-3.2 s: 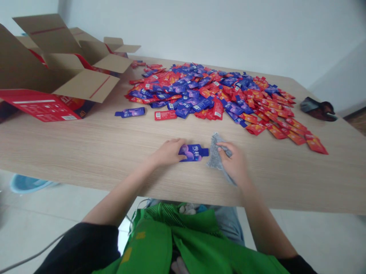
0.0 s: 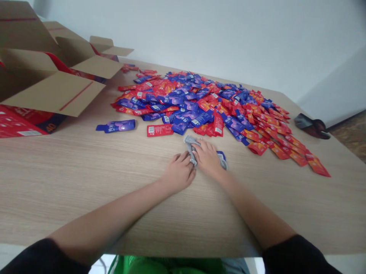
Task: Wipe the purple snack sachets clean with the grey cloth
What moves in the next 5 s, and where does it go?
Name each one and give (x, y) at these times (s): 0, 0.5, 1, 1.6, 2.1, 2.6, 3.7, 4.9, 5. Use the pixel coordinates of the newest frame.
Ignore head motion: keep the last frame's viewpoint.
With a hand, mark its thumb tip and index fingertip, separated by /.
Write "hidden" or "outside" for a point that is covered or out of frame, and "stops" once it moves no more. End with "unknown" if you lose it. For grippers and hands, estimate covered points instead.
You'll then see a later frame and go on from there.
grey cloth: (193, 149) (227, 148) (205, 144) (194, 141) (226, 146) (198, 143) (219, 144) (201, 142) (201, 149)
purple snack sachet: (218, 156) (211, 159) (200, 158) (218, 158) (211, 158) (201, 158) (212, 157) (211, 160) (219, 155)
left hand: (195, 171)/(195, 164) (192, 169)/(198, 160) (194, 172)/(197, 159) (195, 171)/(196, 159) (193, 172)/(198, 159) (194, 171)/(197, 159) (196, 172)/(200, 159) (198, 170)/(199, 160) (198, 170)/(197, 162)
right hand: (194, 152)/(191, 145) (231, 150)/(228, 140) (201, 153)/(202, 143) (199, 151)/(195, 138) (227, 155)/(224, 143) (200, 152)/(194, 142) (223, 151)/(216, 140) (206, 146)/(204, 133) (201, 152)/(197, 140)

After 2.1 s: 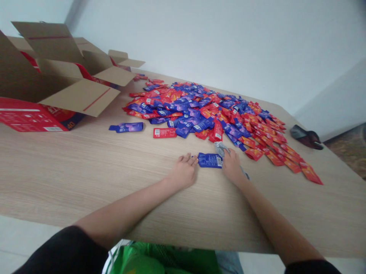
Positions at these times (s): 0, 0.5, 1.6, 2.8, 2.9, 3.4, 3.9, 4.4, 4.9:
grey cloth: (224, 151) (199, 146) (217, 148) (200, 144) (200, 151) (225, 152) (217, 158) (239, 177) (238, 172)
purple snack sachet: (209, 161) (201, 160) (210, 160) (209, 162) (217, 158) (212, 161) (208, 159) (212, 161) (202, 130)
left hand: (193, 173)/(198, 161) (193, 171)/(197, 161) (195, 173)/(200, 161) (197, 171)/(198, 162) (197, 170)/(197, 164) (196, 172)/(200, 161) (197, 171)/(200, 161) (207, 165)/(203, 153) (194, 131)/(203, 128)
right hand: (224, 159)/(222, 148) (200, 155)/(195, 145) (221, 155)/(215, 144) (205, 149)/(204, 138) (201, 154)/(198, 143) (228, 155)/(226, 143) (224, 164)/(220, 151) (230, 160)/(229, 155) (210, 130)/(205, 132)

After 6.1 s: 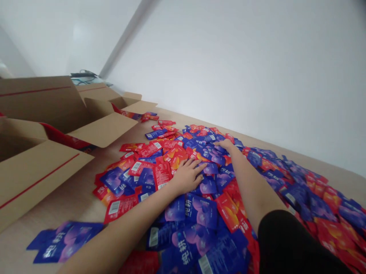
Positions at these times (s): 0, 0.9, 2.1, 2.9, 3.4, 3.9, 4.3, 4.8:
left hand: (203, 177)/(208, 165) (194, 192)/(201, 177) unknown

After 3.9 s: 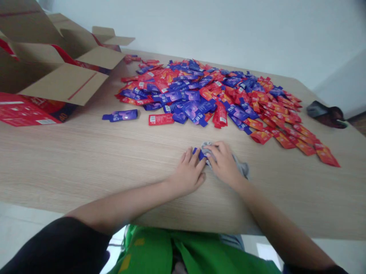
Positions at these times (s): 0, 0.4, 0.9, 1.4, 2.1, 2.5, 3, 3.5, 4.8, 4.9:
grey cloth: (220, 158) (221, 157) (231, 157) (217, 157) (214, 155) (238, 156) (217, 155) (225, 149) (226, 156) (233, 156)
purple snack sachet: (201, 155) (210, 160) (212, 159) hidden hidden (216, 160) (205, 164) (213, 160) (209, 160) (214, 159)
left hand: (203, 175)/(205, 158) (201, 174)/(201, 158) (199, 172)/(200, 158) (198, 173)/(198, 164) (199, 172)/(198, 163) (198, 173)/(200, 159) (199, 172)/(199, 163) (198, 172)/(200, 160) stops
right hand: (213, 151)/(207, 145) (219, 143)/(212, 138) (223, 149)/(220, 142) (197, 150)/(200, 139) (200, 148)/(195, 139) (234, 152)/(230, 140) (203, 149)/(203, 140) (229, 147)/(222, 135) (218, 154)/(214, 141) (227, 156)/(223, 142)

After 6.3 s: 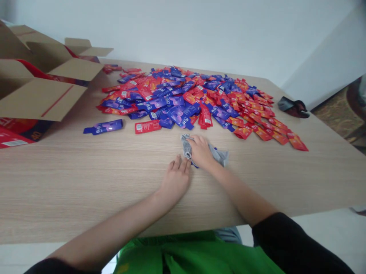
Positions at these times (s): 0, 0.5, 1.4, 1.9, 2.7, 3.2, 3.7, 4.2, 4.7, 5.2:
grey cloth: (202, 151) (220, 147) (223, 148) (209, 155) (210, 157) (215, 147) (212, 151) (214, 148) (219, 147) (202, 157)
purple snack sachet: (199, 163) (206, 158) (206, 158) (198, 163) (198, 164) (204, 159) (200, 163) (203, 160) (205, 159) (215, 154)
right hand: (191, 147)/(186, 140) (218, 144)/(211, 135) (222, 145)/(217, 136) (202, 150)/(197, 143) (205, 155)/(197, 146) (216, 139)/(208, 130) (205, 147)/(201, 139) (216, 142)/(210, 131) (217, 147)/(213, 137) (196, 151)/(189, 141)

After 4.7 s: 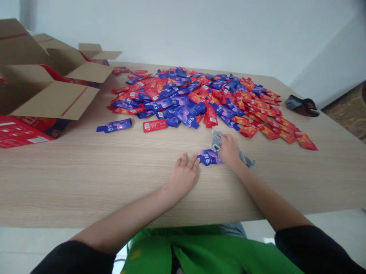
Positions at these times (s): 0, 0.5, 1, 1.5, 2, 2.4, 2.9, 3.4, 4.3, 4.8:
grey cloth: (224, 145) (207, 154) (229, 147) (218, 153) (218, 150) (226, 153) (207, 149) (228, 147) (215, 149) (227, 149)
purple snack sachet: (210, 157) (220, 151) (211, 156) (204, 160) (208, 157) (210, 157) (204, 160) (211, 157) (208, 157) (211, 157)
right hand: (221, 145)/(218, 135) (201, 148)/(194, 138) (228, 147)/(223, 135) (211, 149)/(207, 140) (219, 145)/(213, 134) (224, 151)/(219, 140) (203, 142)/(196, 133) (226, 144)/(221, 134) (217, 144)/(211, 133) (226, 148)/(222, 138)

